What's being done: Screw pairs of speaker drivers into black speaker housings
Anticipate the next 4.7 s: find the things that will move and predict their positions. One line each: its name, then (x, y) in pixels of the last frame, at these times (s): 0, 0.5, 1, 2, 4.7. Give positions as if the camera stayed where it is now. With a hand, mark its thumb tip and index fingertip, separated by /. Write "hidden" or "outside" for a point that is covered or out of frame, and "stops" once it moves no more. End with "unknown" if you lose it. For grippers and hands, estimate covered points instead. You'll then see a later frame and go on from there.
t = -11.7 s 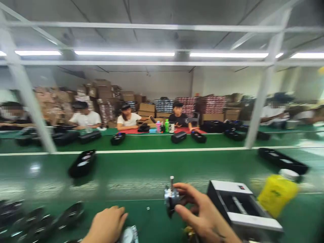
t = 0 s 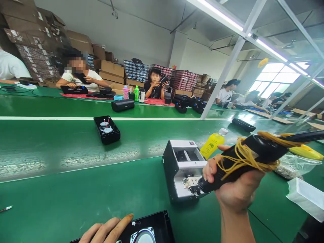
black electric screwdriver with yellow cord: (240, 161) (211, 181) (174, 208) (140, 193) (197, 199)

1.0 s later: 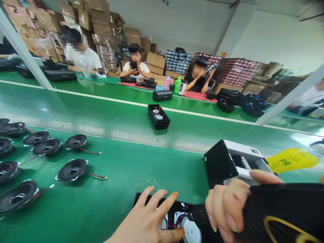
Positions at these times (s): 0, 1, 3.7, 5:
black electric screwdriver with yellow cord: (268, 215) (229, 182) outside (258, 183)
left hand: (173, 227)/(187, 224) (179, 231)/(189, 230) (147, 229)/(164, 217) (153, 230)/(170, 216)
right hand: (275, 204)/(249, 190) (253, 191)/(201, 165) unknown

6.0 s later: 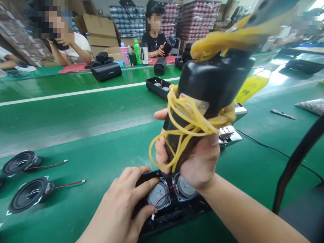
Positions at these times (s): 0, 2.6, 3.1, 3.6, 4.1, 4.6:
black electric screwdriver with yellow cord: (197, 111) outside outside hidden hidden (133, 137)

